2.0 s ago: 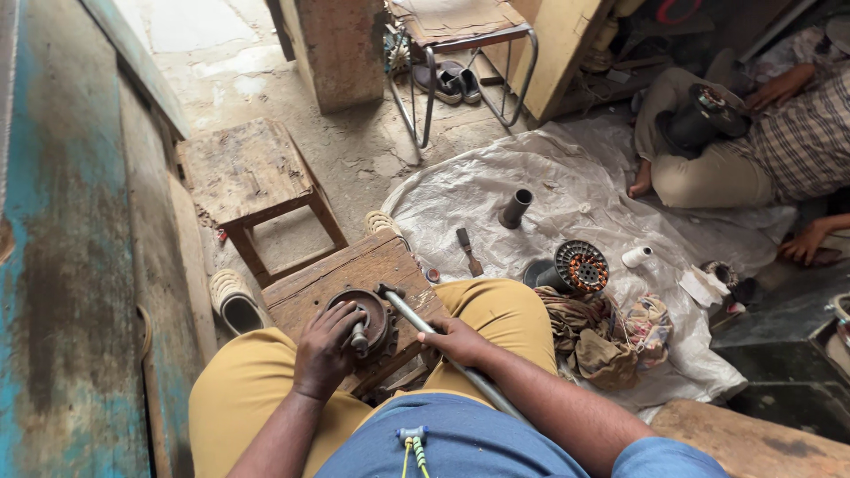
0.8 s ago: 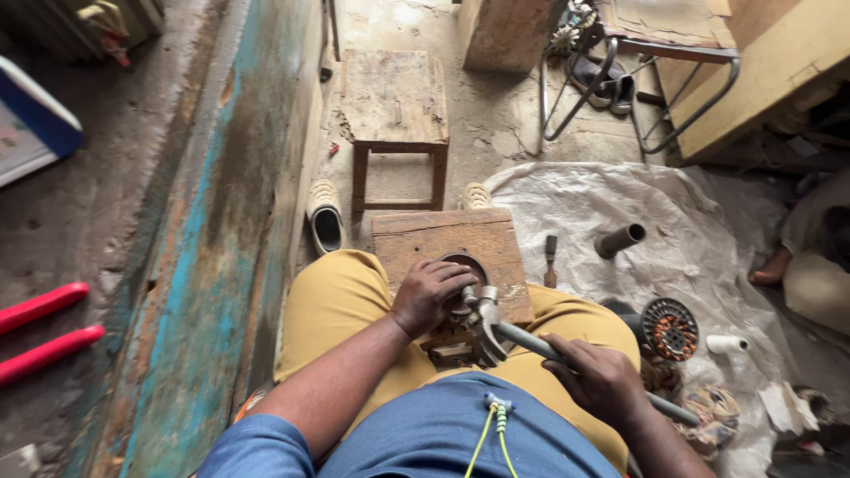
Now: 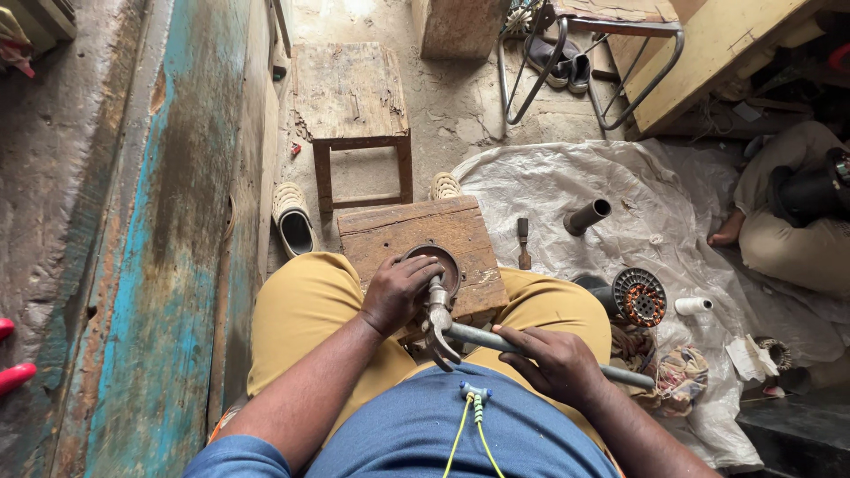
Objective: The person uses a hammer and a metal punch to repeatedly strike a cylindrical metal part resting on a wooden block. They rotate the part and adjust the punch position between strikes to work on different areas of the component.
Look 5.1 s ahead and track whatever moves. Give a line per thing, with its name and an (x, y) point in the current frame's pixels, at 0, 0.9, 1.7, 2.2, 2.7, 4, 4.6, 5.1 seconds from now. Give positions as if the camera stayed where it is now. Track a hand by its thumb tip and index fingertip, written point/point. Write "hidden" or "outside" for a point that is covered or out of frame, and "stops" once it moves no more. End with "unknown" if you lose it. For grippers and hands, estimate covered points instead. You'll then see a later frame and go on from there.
claw hammer with metal handle: (531, 349) (529, 342) (511, 325) (509, 316) (506, 311) (508, 310) (526, 322) (532, 331)
right hand: (505, 364)/(498, 331) (489, 350)/(481, 314) (479, 329)/(473, 299) (483, 313)/(479, 284) (487, 308)/(480, 282) (497, 300)/(485, 285) (515, 303)/(502, 290) (525, 307)/(509, 295)

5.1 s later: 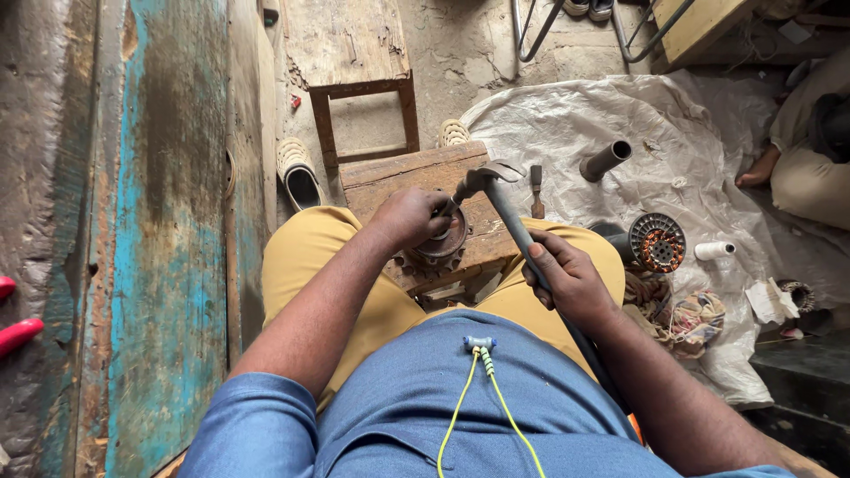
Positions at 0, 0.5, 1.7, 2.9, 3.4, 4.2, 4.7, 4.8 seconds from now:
claw hammer with metal handle: (543, 272) (551, 277) (547, 307) (524, 302) (520, 299) (523, 292) (593, 299) (594, 300)
metal punch rod: (444, 211) (451, 207) (440, 232) (427, 235) (425, 231) (434, 226) (358, 204) (348, 210)
left hand: (452, 222)/(448, 215) (446, 222)/(449, 213) (431, 235)/(442, 220) (435, 237)/(438, 212) (437, 241)/(435, 221) (442, 240)/(442, 220) (335, 187)/(370, 200) (318, 187)/(355, 202)
right hand: (536, 248)/(520, 237) (547, 258)/(530, 248) (536, 299)/(524, 278) (494, 310)/(480, 280) (488, 304)/(478, 276) (493, 289)/(484, 264) (582, 271)/(571, 259) (584, 274)/(574, 262)

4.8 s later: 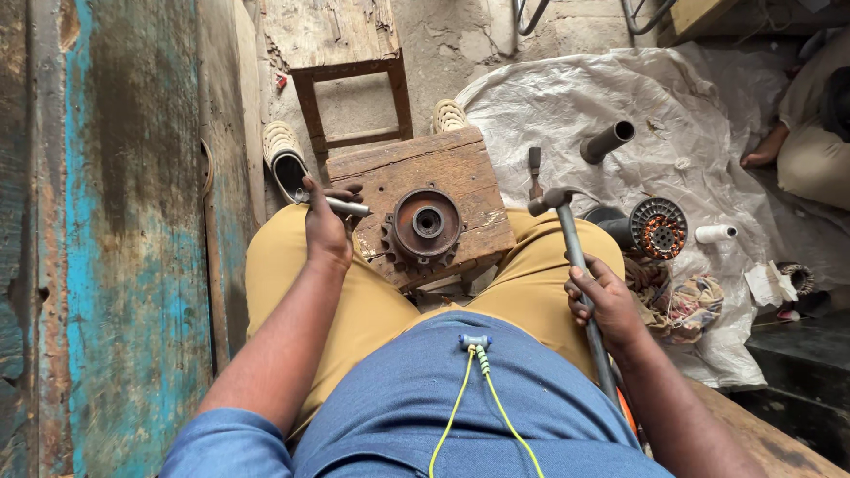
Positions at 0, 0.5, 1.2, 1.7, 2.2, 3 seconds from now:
claw hammer with metal handle: (586, 295) (572, 296) (516, 242) (519, 224) (415, 343) hidden
metal punch rod: (336, 204) (353, 198) (385, 192) (386, 182) hidden hidden
round rusty metal housing: (425, 227) (426, 227) (435, 210) (435, 196) (443, 198) (452, 176)
left hand: (305, 181)/(344, 196) (366, 186)/(374, 202) (403, 186)/(401, 191) (406, 181)/(399, 177) (424, 173)/(419, 165) (427, 147)/(411, 134)
right hand: (576, 270)/(566, 256) (555, 275)/(551, 260) (507, 259)/(503, 222) (511, 234)/(512, 204) (327, 290)/(298, 254) outside

